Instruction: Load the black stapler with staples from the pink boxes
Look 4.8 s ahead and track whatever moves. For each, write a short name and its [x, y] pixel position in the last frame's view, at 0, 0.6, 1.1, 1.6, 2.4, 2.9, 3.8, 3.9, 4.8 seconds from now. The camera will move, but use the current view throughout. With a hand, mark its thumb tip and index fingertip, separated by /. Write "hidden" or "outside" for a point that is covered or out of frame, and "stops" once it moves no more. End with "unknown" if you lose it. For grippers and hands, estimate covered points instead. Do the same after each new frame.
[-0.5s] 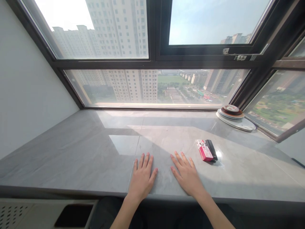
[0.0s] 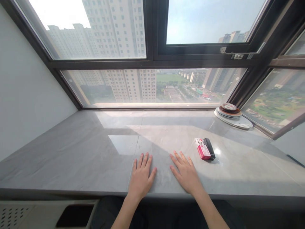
black stapler: [210, 148] [210, 148] [210, 148] [210, 148] [210, 148] [210, 148] [169, 156] [173, 157] [175, 159]
pink staple box: [204, 151] [204, 151] [204, 151] [204, 151] [204, 151] [204, 150] [154, 156] [154, 155] [130, 163]
small white patterned box: [198, 142] [198, 142] [198, 142] [198, 142] [198, 142] [199, 142] [152, 149] [152, 148] [155, 146]

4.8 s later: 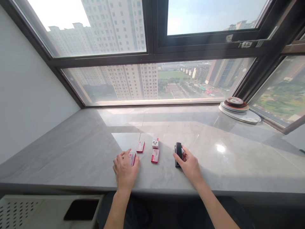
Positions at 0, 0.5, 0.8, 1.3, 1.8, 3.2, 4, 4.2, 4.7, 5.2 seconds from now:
black stapler: [178, 155] [179, 155] [174, 153] [166, 150] [177, 151] stops
pink staple box: [155, 156] [157, 154] [166, 163] stops
left hand: [137, 157]/[133, 151] [161, 154]/[156, 144] [167, 167]/[166, 158] [165, 170]/[165, 156] [163, 169]/[163, 162] [162, 169]/[165, 157] [162, 169]/[164, 157] [162, 169]/[163, 157] [158, 166]/[162, 160] [164, 170]/[166, 157]
right hand: [177, 154]/[180, 147] [178, 156]/[181, 149] [178, 154]/[174, 147] [163, 149]/[165, 146] [196, 149]/[192, 151] [168, 153]/[168, 155] [166, 152]/[166, 153] [163, 152]/[164, 152] [167, 163]/[166, 164] [173, 162]/[174, 166]

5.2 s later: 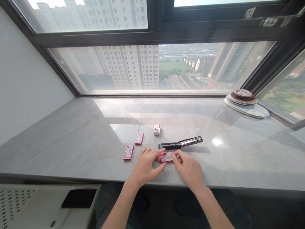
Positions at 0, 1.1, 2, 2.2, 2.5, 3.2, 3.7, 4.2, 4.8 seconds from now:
black stapler: [180, 144] [166, 142] [173, 143] [173, 143] [173, 144] [174, 150] [152, 145] [129, 139] [129, 139]
pink staple box: [139, 139] [139, 139] [139, 139] [139, 139] [140, 137] hidden hidden hidden [118, 133]
pink staple box: [166, 157] [167, 156] [141, 155] [142, 156] [145, 153] hidden hidden [123, 144] [121, 145]
small white patterned box: [157, 130] [157, 130] [157, 130] [157, 130] [157, 130] [155, 135] [126, 134] [124, 133] [124, 133]
left hand: [165, 163]/[167, 150] [170, 161]/[169, 149] [145, 155]/[140, 140] [145, 155]/[140, 140] [147, 152]/[144, 137] [158, 145]/[159, 134] [127, 144]/[130, 134] [120, 140]/[122, 131] [165, 155]/[164, 142]
right hand: [174, 155]/[176, 159] [167, 142]/[168, 139] [174, 144]/[175, 141] stops

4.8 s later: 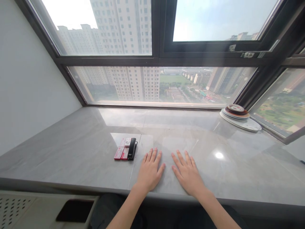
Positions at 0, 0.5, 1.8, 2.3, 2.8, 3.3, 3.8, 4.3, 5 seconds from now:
black stapler: [132, 149] [132, 149] [132, 149] [132, 149] [132, 149] [132, 149] [132, 149] [136, 148] [160, 145]
left hand: [164, 165]/[164, 152] [163, 165]/[163, 152] [163, 165]/[163, 153] [163, 165]/[163, 153] [163, 165]/[163, 153] [163, 167]/[163, 154] [162, 169]/[163, 155] [157, 169]/[161, 157] [158, 164]/[159, 153]

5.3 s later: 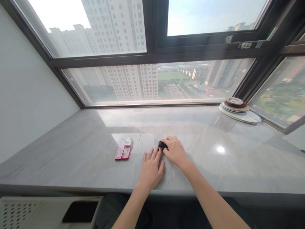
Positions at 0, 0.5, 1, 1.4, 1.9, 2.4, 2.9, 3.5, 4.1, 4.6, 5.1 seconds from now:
black stapler: [163, 146] [173, 146] [175, 146] [175, 146] [175, 146] [175, 146] [175, 146] [175, 147] [175, 150] stops
pink staple box: [126, 153] [126, 153] [126, 153] [149, 163] [173, 161] [167, 161] [175, 162] [169, 165] stops
left hand: [162, 162]/[163, 150] [162, 161]/[164, 149] [145, 156]/[143, 146] [147, 167]/[152, 158] [166, 165]/[169, 155] [165, 167]/[169, 154] [164, 161]/[166, 155] [164, 153]/[161, 146] [166, 157]/[163, 152] stops
right hand: [165, 148]/[161, 142] [181, 137]/[179, 135] [195, 153]/[193, 149] [176, 163]/[174, 165] [179, 158]/[182, 165] [170, 161]/[169, 163] [180, 167]/[179, 159] [169, 162]/[167, 162] [166, 151]/[164, 152] [168, 152]/[169, 154] [189, 147]/[188, 147]

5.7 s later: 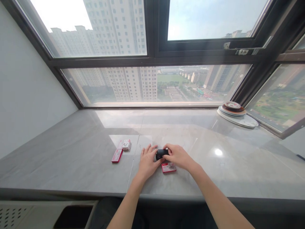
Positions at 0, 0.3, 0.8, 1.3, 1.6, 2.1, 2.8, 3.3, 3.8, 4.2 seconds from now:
black stapler: [163, 154] [177, 151] [168, 161] stops
pink staple box: [117, 155] [117, 155] [117, 155] [117, 155] [116, 156] [138, 170] [161, 166] stops
pink staple box: [121, 145] [121, 145] [121, 145] [121, 145] [121, 145] [121, 145] [121, 145] [121, 147] [135, 160] [162, 164]
pink staple box: [169, 167] [170, 168] [160, 166] [160, 167] [160, 167] [160, 167] [160, 167] [160, 167] [160, 167] hidden
left hand: [162, 159]/[161, 153] [160, 170]/[175, 163] [161, 172]/[164, 158] [158, 165]/[157, 152] [120, 157]/[113, 151] [140, 179]/[142, 161] [170, 179]/[166, 159] [120, 150]/[122, 143] [139, 163]/[135, 158] [163, 174]/[164, 157]
right hand: [167, 156]/[166, 153] [178, 152]/[181, 150] [168, 156]/[168, 153] stops

